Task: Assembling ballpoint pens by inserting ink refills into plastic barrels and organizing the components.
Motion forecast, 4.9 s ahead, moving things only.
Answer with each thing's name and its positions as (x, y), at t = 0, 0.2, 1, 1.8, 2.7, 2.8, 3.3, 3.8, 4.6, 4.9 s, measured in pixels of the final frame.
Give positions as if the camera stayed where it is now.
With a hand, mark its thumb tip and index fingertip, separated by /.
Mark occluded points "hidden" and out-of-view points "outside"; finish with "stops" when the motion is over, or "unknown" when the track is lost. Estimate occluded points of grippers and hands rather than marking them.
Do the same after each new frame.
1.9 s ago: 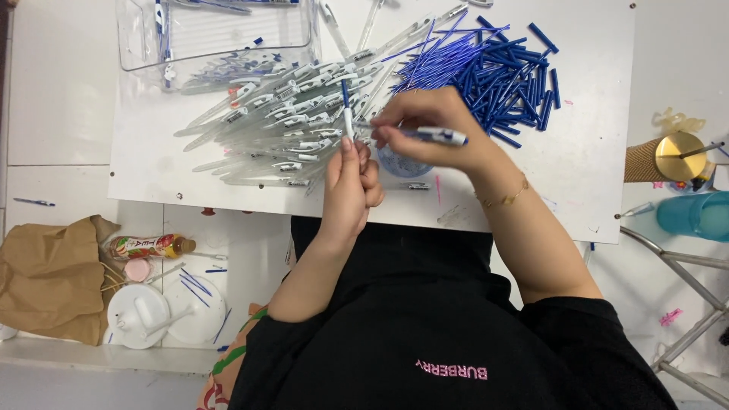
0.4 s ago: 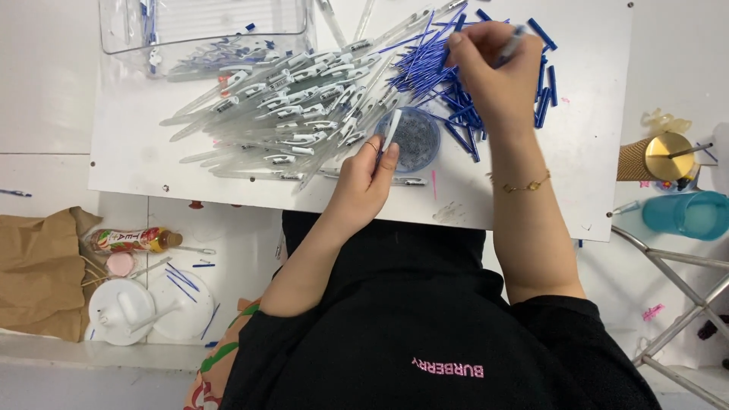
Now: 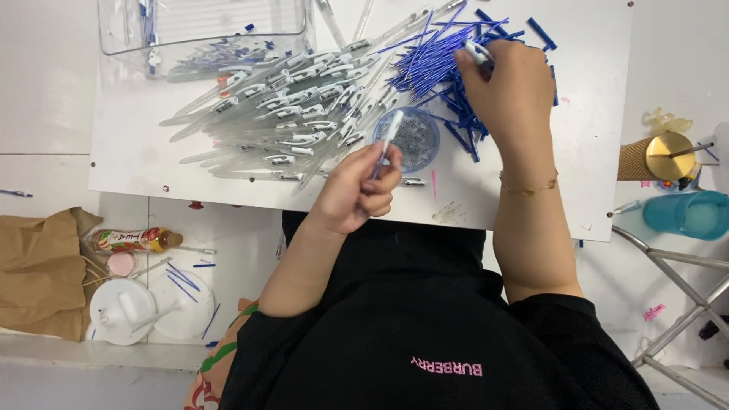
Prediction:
assembled blue and white pen: (482, 56) (427, 83) (436, 85) (509, 24) (480, 28) (480, 26) (520, 16) (539, 26) (485, 81) (415, 120)
clear pen barrel with white clip: (382, 157) (392, 164) (390, 188) (379, 181) hidden hidden hidden hidden hidden hidden
clear pen barrel with white clip: hidden hidden hidden hidden hidden hidden hidden hidden (251, 80) (327, 155)
dark blue pen plunger tube: hidden hidden hidden hidden hidden hidden hidden hidden (245, 24) (320, 98)
left hand: (378, 144)/(389, 161) (382, 152)/(395, 166) (386, 167)/(412, 176) (378, 166)/(401, 170) (202, 2)/outside (229, 27)/(226, 7) (241, 54)/(237, 36) (225, 44)/(219, 22) (235, 72)/(256, 63) (305, 134)/(332, 143)
right hand: (454, 57)/(472, 77) (407, 82)/(401, 118) (413, 104)/(420, 117) (476, 20)/(483, 30) (463, 20)/(480, 9) (464, 18)/(480, 6) (506, 1)/(528, 16) outside (438, 79)/(428, 62) (392, 126)/(384, 123)

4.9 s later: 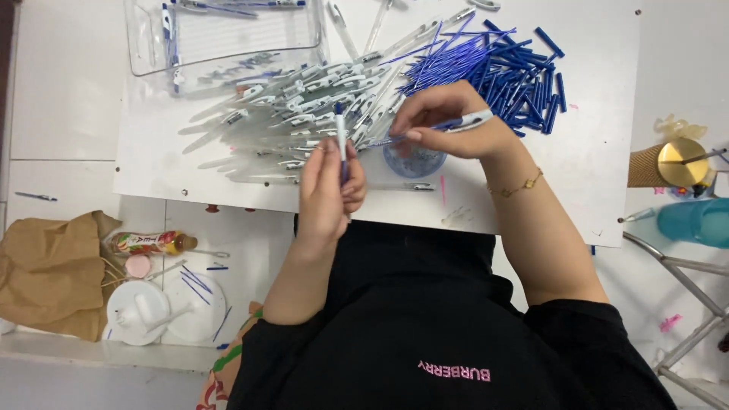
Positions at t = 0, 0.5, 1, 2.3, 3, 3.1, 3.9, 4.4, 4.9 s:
assembled blue and white pen: (428, 130) (427, 148) (422, 175) (489, 69) (492, 62) (457, 78) (504, 69) (495, 40) (501, 39)
clear pen barrel with white clip: (343, 162) (356, 165) (353, 156) (385, 178) (394, 133) (392, 133) (378, 138) (249, 92) hidden
left hand: (323, 141)/(348, 151) (340, 144)/(356, 157) (341, 149)/(355, 152) (383, 155)/(404, 169) (390, 140)/(408, 111) (397, 125)/(413, 104) (386, 141)/(393, 131) (278, 99)/(286, 81) (273, 28)/(272, 24)
right hand: (406, 136)/(398, 132) (400, 152)/(394, 153) (387, 162)/(388, 168) (452, 75)/(474, 97) (463, 52)/(473, 79) (438, 74)/(431, 101) (453, 97)/(470, 93) (475, 37)/(485, 29) (493, 37)/(492, 17)

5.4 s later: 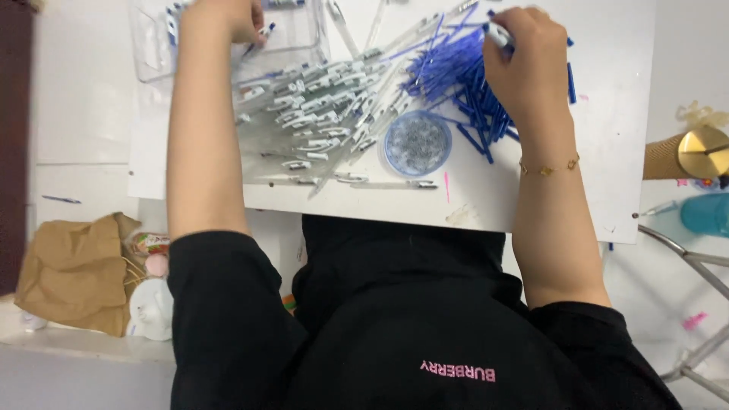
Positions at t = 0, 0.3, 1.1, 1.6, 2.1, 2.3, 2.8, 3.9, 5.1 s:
assembled blue and white pen: (501, 38) (529, 43) (432, 120) (419, 135) (412, 144) (404, 153) (393, 167) (450, 123) (404, 151)
clear pen barrel with white clip: (253, 43) (192, 20) (339, 148) (344, 151) (340, 151) (337, 152) (335, 149) (377, 180) (339, 162)
dark blue pen plunger tube: (271, 26) outside (331, 95) (345, 101) (338, 98) (337, 101) (338, 99) (410, 135) (352, 108)
left hand: (258, 36)/(252, 24) (201, 22)/outside (343, 151)/(348, 122) (348, 156)/(355, 129) (342, 154)/(360, 135) (337, 153)/(354, 138) (335, 151)/(342, 135) (385, 181)/(401, 174) (347, 159)/(353, 145)
right hand: (491, 33)/(487, 16) (530, 11)/(473, 28) (409, 124)/(403, 116) (393, 140)/(387, 131) (384, 149)/(381, 145) (374, 153)/(374, 153) (369, 157)/(368, 161) (403, 112)/(433, 141) (375, 155)/(379, 148)

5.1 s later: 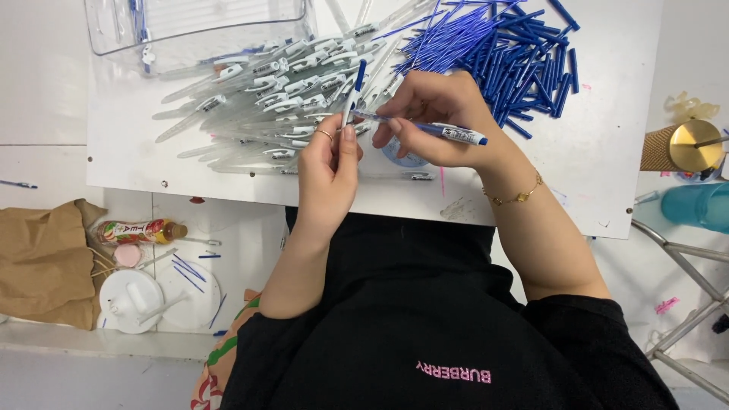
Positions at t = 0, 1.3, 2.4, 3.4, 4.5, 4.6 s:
assembled blue and white pen: (419, 126) (424, 114) (441, 84) (448, 82) (400, 153) (395, 161)
clear pen barrel with white clip: (343, 137) (350, 156) (392, 164) (360, 155) (343, 142) (343, 142)
dark blue pen plunger tube: (360, 75) (357, 87) (407, 101) (364, 82) (337, 78) (339, 76)
left hand: (352, 133)/(359, 118) (345, 135)/(360, 133) (383, 142)/(404, 145) (354, 128)/(367, 137) (335, 130)/(356, 134) (338, 129)/(355, 131)
right hand: (388, 130)/(391, 121) (391, 124)/(391, 116) (407, 86)/(414, 96) (418, 74)/(402, 88) (357, 128)/(367, 127) (356, 130)/(366, 130)

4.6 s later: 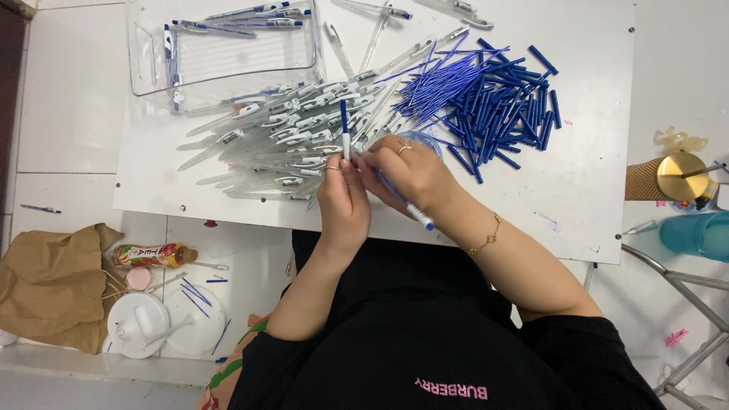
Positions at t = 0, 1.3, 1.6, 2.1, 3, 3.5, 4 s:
assembled blue and white pen: (394, 190) (450, 78) (438, 79) (443, 92) (464, 86) (464, 50) (464, 55)
clear pen barrel with white clip: (347, 173) (380, 123) (383, 127) (351, 148) (373, 158) (255, 114) hidden
left hand: (342, 162)/(358, 163) (396, 125)/(393, 115) (384, 133)/(376, 135) (365, 154)/(365, 144) (366, 157)/(365, 161) (282, 119)/(281, 107) (225, 58)/(228, 33)
right hand: (359, 162)/(367, 163) (429, 79)/(417, 116) (415, 95)/(414, 117) (424, 115)/(426, 112) (446, 94)/(459, 89) (447, 51)/(479, 23) (459, 54)/(477, 41)

